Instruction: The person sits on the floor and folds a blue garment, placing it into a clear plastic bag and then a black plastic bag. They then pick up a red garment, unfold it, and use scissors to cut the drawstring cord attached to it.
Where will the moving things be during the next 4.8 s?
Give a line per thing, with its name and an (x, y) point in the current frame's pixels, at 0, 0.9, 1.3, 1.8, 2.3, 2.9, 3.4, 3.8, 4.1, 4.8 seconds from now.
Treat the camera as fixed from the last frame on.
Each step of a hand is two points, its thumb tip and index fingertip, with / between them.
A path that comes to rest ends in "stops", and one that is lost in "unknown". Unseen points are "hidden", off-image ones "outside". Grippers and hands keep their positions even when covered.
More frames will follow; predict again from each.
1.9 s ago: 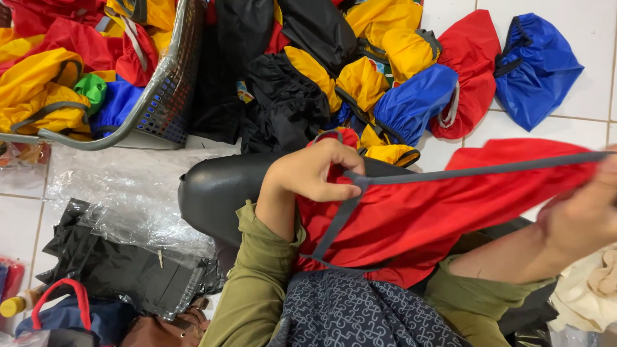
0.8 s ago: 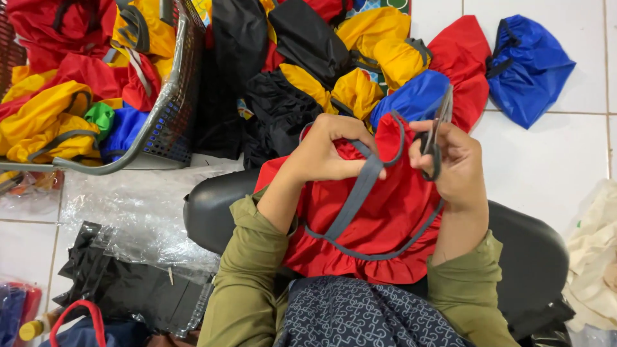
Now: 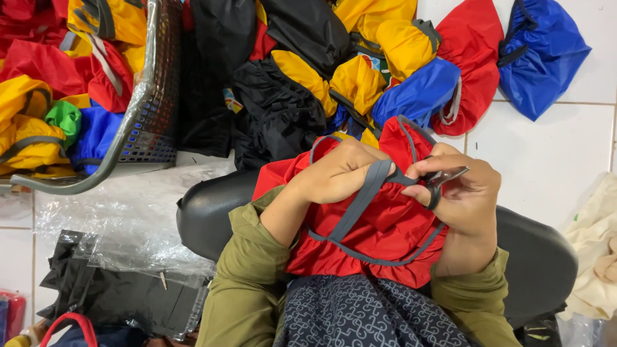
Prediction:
red fabric cover with gray trim: (371, 212) (381, 226) (380, 227) (382, 227) (383, 231) (382, 233) (384, 233) (384, 231) (387, 235) (395, 236)
black-handled scissors: (439, 181) (429, 202) (427, 208) (426, 210) (428, 212) (425, 206) (425, 210) (464, 207) (485, 209) (427, 196)
left hand: (387, 164)/(369, 194) (398, 194)/(396, 181) (386, 188)/(393, 186) (388, 194)/(391, 180) (391, 197)/(391, 184) (392, 195)/(389, 185) (392, 194)/(391, 185) (403, 195)/(402, 187) (376, 226)/(367, 202) (404, 206)/(415, 209)
right hand: (400, 192)/(416, 167) (413, 203)/(434, 178) (442, 204)/(438, 193) (428, 214)/(432, 196) (410, 214)/(436, 194) (432, 205)/(435, 191) (421, 213)/(433, 200) (419, 212)/(446, 179) (440, 211)/(456, 187) (408, 190)/(416, 168)

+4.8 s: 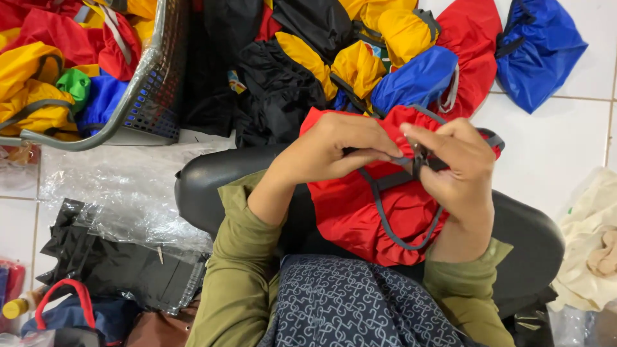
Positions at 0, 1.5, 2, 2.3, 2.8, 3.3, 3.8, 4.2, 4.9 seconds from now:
red fabric cover with gray trim: (386, 193) (388, 169) (401, 153) (405, 145) (399, 145) (394, 134) (390, 137) stops
black-handled scissors: (418, 159) (467, 155) (569, 201) (576, 180) (559, 205) (579, 159) (570, 146) (567, 144) (557, 135)
left hand: (393, 157)/(404, 158) (402, 156)/(394, 111) (324, 108)/(334, 107) (341, 130)/(373, 115) (365, 98)/(368, 91) (388, 167)/(411, 157) (388, 145)/(402, 136) (376, 154)/(395, 156) (390, 176)/(384, 170)
right hand: (401, 156)/(408, 130) (429, 150)/(439, 134) (554, 182)/(575, 225) (554, 188)/(590, 208) (532, 205)/(540, 202) (580, 147)/(585, 132) (542, 120)/(564, 118) (536, 118)/(560, 114) (523, 110)/(551, 108)

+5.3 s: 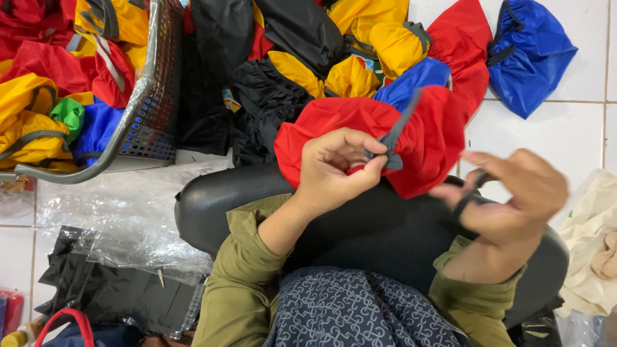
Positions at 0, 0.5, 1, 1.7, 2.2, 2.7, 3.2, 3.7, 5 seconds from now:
red fabric cover with gray trim: (376, 138) (351, 119) (350, 121) (353, 122) (362, 134) (363, 137) (364, 139) (359, 140) (356, 137)
black-handled scissors: (472, 191) (422, 166) (422, 164) (437, 173) (490, 192) (455, 205) (433, 204) (421, 204) (412, 205)
left hand: (386, 160)/(382, 150) (385, 155)/(379, 144) (383, 155)/(379, 146) (378, 156)/(378, 147) (376, 170)/(390, 175) (386, 180)/(396, 169) (381, 175)/(391, 174) (375, 170)/(384, 172) (379, 174)/(387, 175)
right hand: (428, 187)/(464, 155) (424, 155)/(435, 148) (434, 157)/(431, 147) (409, 163)/(437, 157) (437, 186)/(449, 157) (422, 225)/(446, 177) (414, 202)/(428, 177) (430, 187)/(420, 176) (402, 200)/(414, 186)

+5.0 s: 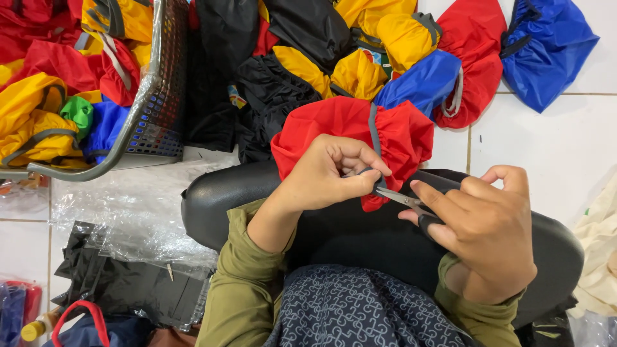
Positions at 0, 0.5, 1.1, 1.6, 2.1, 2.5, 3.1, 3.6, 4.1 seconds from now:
red fabric cover with gray trim: (357, 137) (355, 137) (351, 137) (348, 138) (356, 129) (358, 119) (348, 111) (343, 112) (345, 107)
black-handled scissors: (415, 205) (412, 206) (404, 207) (406, 204) (438, 198) (422, 184) (408, 171) (397, 165) (402, 170)
left hand: (380, 174)/(388, 175) (382, 172)/(391, 176) (380, 175)/(385, 179) (374, 169)/(386, 177) (371, 153)/(384, 120) (382, 164)/(376, 135) (383, 159)/(377, 127) (381, 156)/(374, 123) (378, 151)/(366, 115)
right hand: (404, 200)/(417, 187) (399, 209)/(414, 184) (403, 200)/(411, 184) (428, 190)/(411, 180) (392, 221)/(440, 180) (389, 185)/(430, 176) (389, 164)/(426, 170) (422, 181)/(411, 159) (374, 170)/(409, 159)

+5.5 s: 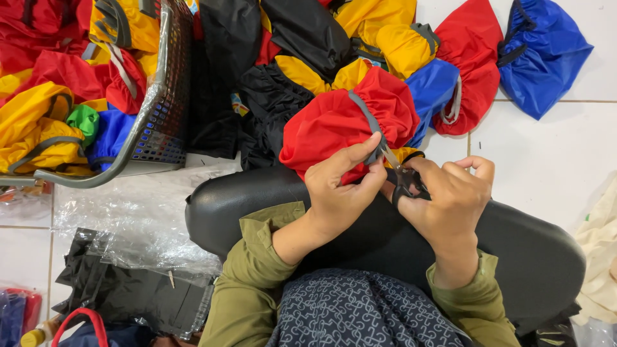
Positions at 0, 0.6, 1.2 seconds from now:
red fabric cover with gray trim: (349, 120) (351, 121) (365, 155)
black-handled scissors: (401, 173) (401, 171) (491, 176)
left hand: (373, 156)/(375, 139) (377, 159)/(380, 141) (392, 198)/(409, 197)
right hand: (410, 168)/(408, 167) (425, 175)/(412, 164) (449, 193)/(460, 150)

